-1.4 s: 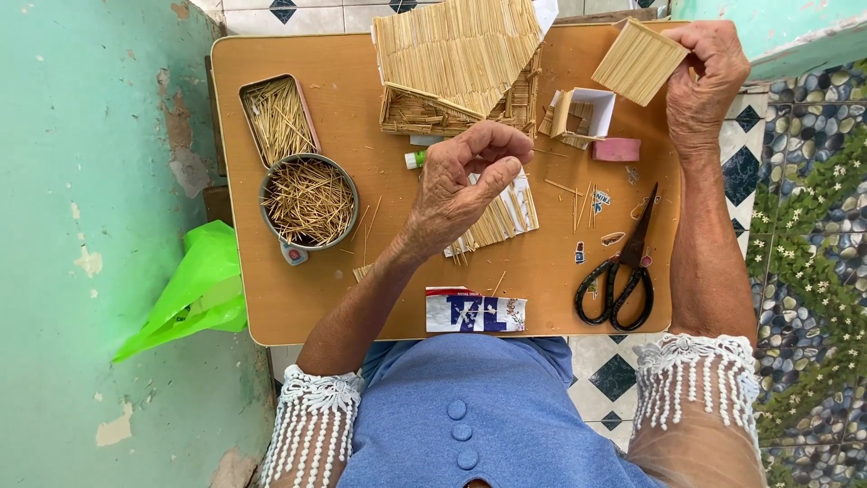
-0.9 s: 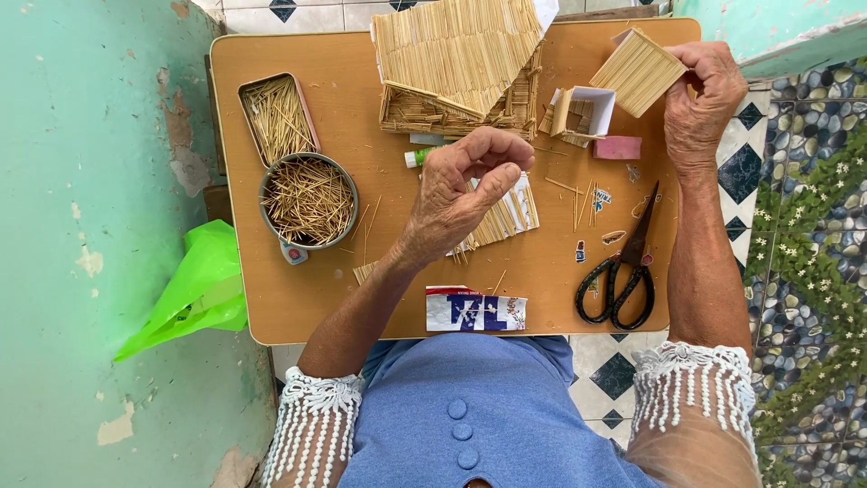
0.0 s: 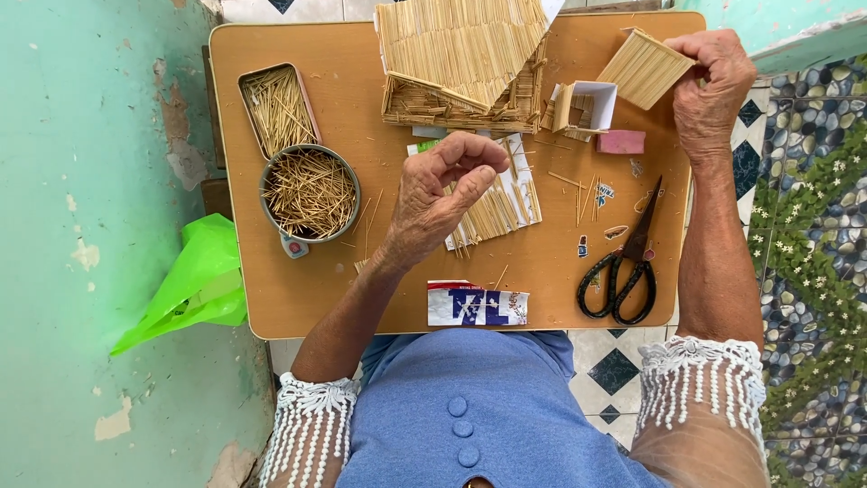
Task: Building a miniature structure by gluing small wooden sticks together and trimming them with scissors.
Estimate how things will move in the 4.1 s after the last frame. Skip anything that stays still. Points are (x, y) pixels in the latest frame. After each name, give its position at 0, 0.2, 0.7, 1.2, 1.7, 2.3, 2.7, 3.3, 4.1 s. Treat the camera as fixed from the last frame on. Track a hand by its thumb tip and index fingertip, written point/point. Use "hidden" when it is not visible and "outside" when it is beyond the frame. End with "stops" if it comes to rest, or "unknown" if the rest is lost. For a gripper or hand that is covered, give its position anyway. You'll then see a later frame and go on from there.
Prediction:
small folded roof of wooden sticks: (646, 70) (649, 75) (645, 82) (645, 86) (646, 90) (654, 90) (661, 95) (660, 101) (643, 106)
small white card house frame with stick walls: (584, 110) (584, 110) (584, 110) (584, 110) (584, 110) (597, 110) (596, 104) (605, 62) (613, 38)
left hand: (491, 169)/(503, 161) (489, 171)/(500, 163) (484, 174)/(495, 166) (519, 153)/(529, 145) (595, 68)/(626, 44) (584, 78)/(581, 78) (584, 80)/(576, 77) (594, 35)/(585, 39) (608, 29)/(614, 8)
right hand: (681, 49)/(668, 43) (685, 51)/(669, 42) (682, 61)/(668, 48) (686, 64)/(670, 56) (678, 59)/(668, 57) (691, 65)/(678, 58) (699, 73)/(687, 63) (697, 69)/(684, 67) (676, 75)/(662, 69)

